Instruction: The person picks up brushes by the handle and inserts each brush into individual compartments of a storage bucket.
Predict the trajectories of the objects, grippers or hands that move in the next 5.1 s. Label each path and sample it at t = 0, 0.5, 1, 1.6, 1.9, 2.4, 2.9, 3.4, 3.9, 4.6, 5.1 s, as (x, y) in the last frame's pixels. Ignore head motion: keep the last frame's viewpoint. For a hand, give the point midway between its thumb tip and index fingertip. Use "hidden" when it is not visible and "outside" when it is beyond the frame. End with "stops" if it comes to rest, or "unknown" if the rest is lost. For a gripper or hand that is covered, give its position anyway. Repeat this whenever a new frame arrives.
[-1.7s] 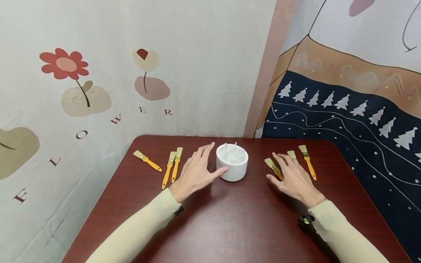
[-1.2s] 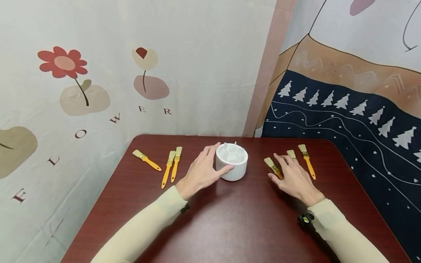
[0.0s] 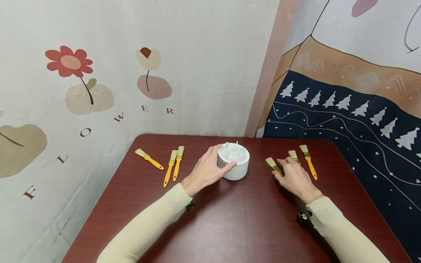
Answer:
yellow-handled paintbrush: (276, 169) (276, 169) (276, 169) (276, 169) (274, 168) (274, 165) (269, 161) (264, 156) (260, 151) (252, 147) (246, 145)
right hand: (270, 166) (272, 169) (272, 170) (270, 171) (270, 170) (268, 166) (264, 162) (259, 158) (255, 153) (245, 148) (240, 145)

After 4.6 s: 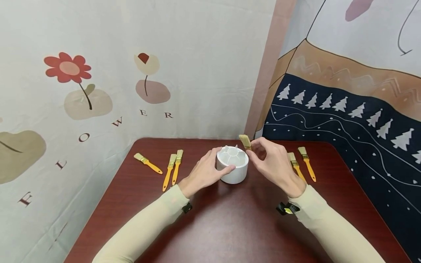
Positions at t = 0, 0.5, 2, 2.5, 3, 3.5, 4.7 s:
yellow-handled paintbrush: (249, 150) (244, 148) (234, 156) (232, 159) (231, 162) (231, 163) (225, 160)
right hand: (243, 150) (237, 147) (228, 153) (228, 159) (228, 164) (232, 160) (264, 154)

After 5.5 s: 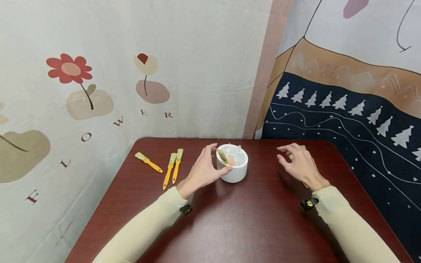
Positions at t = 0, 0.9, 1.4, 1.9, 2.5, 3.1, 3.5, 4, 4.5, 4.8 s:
yellow-handled paintbrush: (294, 161) (294, 161) (294, 161) (294, 165) (294, 166) (293, 165) (292, 164) (291, 163) (286, 159) (279, 157)
right hand: (274, 153) (280, 156) (284, 159) (288, 160) (289, 163) (289, 162) (288, 162) (287, 159) (282, 157) (276, 155)

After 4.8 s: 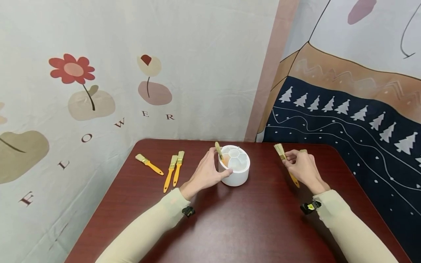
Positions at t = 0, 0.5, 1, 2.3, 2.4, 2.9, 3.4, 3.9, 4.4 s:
yellow-handled paintbrush: (285, 161) (279, 160) (276, 160) (262, 157) (260, 157) (252, 154) (244, 153) (237, 153) (233, 155)
right hand: (279, 158) (272, 157) (270, 158) (256, 158) (254, 158) (246, 155) (238, 153) (231, 152) (228, 154)

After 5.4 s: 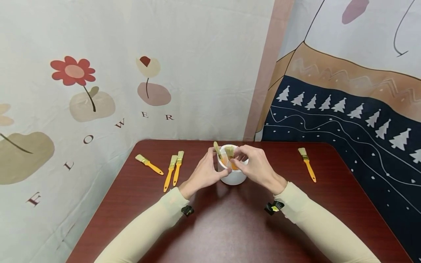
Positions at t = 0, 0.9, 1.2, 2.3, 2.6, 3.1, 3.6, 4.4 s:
yellow-handled paintbrush: (232, 159) (229, 163) (228, 163) (222, 158) stops
right hand: (227, 159) (226, 166) (227, 166) (257, 159) (265, 157) (279, 156) (291, 155) (304, 157)

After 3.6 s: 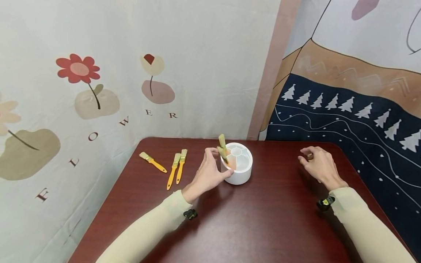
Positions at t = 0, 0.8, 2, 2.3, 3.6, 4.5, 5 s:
yellow-handled paintbrush: (310, 157) (313, 165) (310, 164) (310, 165) (286, 162) (278, 160) (274, 159)
right hand: (295, 155) (308, 157) (303, 158) (300, 161) (278, 157) (271, 156) (268, 156)

